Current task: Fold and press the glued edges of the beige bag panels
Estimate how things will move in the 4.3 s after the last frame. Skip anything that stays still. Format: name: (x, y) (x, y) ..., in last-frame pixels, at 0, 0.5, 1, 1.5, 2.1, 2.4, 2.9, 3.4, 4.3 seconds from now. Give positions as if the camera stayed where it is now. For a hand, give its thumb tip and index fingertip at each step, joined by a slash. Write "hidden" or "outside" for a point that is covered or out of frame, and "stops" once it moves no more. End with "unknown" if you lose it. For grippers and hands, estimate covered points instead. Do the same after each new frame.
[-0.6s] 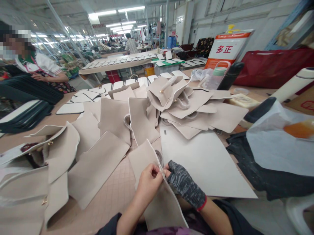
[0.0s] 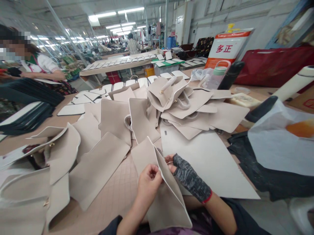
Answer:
beige bag panel with handle: (160, 188) (161, 187) (165, 191) (170, 184) (169, 183) (169, 182) (168, 184) (167, 185) (171, 188)
left hand: (162, 171)/(159, 175) (163, 172)/(163, 177) (147, 150)/(154, 146) (149, 154)/(154, 156) (155, 159)/(158, 160) (155, 160)/(157, 161) (171, 166)/(174, 165) (176, 170)/(177, 169) (181, 170)/(180, 171)
right hand: (169, 164)/(168, 161) (163, 166)/(164, 165) (168, 165)/(162, 159) (172, 161)/(166, 158) (180, 162)/(176, 150) (191, 167)/(186, 161) (191, 169)/(187, 163) (192, 173)/(188, 166) (196, 174)/(195, 177)

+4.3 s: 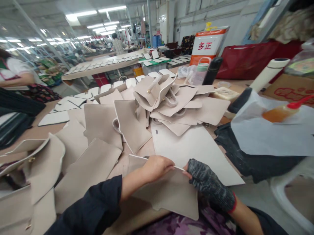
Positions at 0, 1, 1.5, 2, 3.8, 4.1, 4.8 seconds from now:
beige bag panel with handle: (163, 187) (164, 196) (162, 197) (166, 184) hidden hidden hidden
beige bag panel with handle: (212, 111) (212, 111) (212, 111) (212, 111) (252, 140) (165, 165) (155, 170)
left hand: (172, 168)/(172, 169) (155, 174)/(159, 174) (161, 175)/(162, 179) (160, 168)/(159, 169) (166, 148)/(163, 130) (156, 150)/(158, 151) (140, 160)/(132, 151)
right hand: (186, 170)/(185, 173) (163, 173)/(167, 170) unknown

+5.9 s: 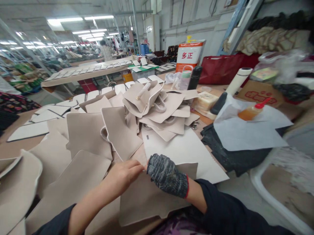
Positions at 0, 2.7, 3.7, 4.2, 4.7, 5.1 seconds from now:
beige bag panel with handle: hidden (207, 65) (148, 192) (148, 194) (147, 195) (155, 193)
right hand: (151, 168)/(150, 167) (223, 51)/(220, 59) (157, 172)/(156, 177) (155, 174)/(156, 179) (159, 169)/(160, 171) (160, 173)/(160, 166)

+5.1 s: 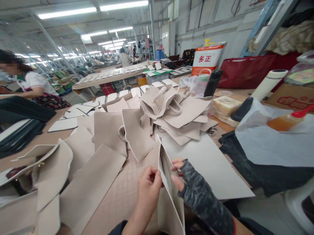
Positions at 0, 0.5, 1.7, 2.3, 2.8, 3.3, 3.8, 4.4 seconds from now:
beige bag panel with handle: (168, 193) (179, 190) (177, 188) (181, 192) (176, 196) (174, 194) (173, 194) (175, 196)
left hand: (161, 171)/(159, 177) (158, 166)/(160, 162) (151, 179)/(158, 177) (159, 182)/(164, 185) (166, 180)/(167, 185) (168, 175)/(171, 179) (164, 176)/(170, 179) (165, 179)/(171, 179)

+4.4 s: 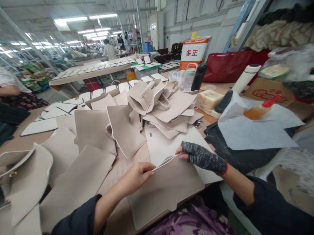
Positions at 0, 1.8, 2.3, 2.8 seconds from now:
beige bag panel with handle: (164, 189) (167, 189) (187, 187) hidden
left hand: (154, 174)/(160, 174) (164, 176)/(165, 178) (158, 159)/(159, 157) (162, 124)/(165, 118)
right hand: (181, 154)/(177, 154) (181, 174)/(182, 172) unknown

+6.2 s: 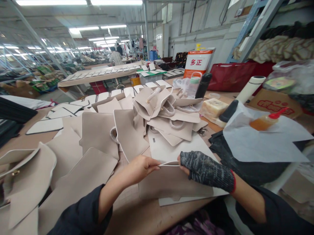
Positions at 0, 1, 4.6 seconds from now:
beige bag panel with handle: (181, 116) (181, 116) (174, 142)
left hand: (159, 168)/(164, 168) (161, 169)/(164, 171) (145, 146)/(144, 136)
right hand: (181, 164)/(180, 165) (185, 168)/(180, 164) (200, 140)/(194, 135)

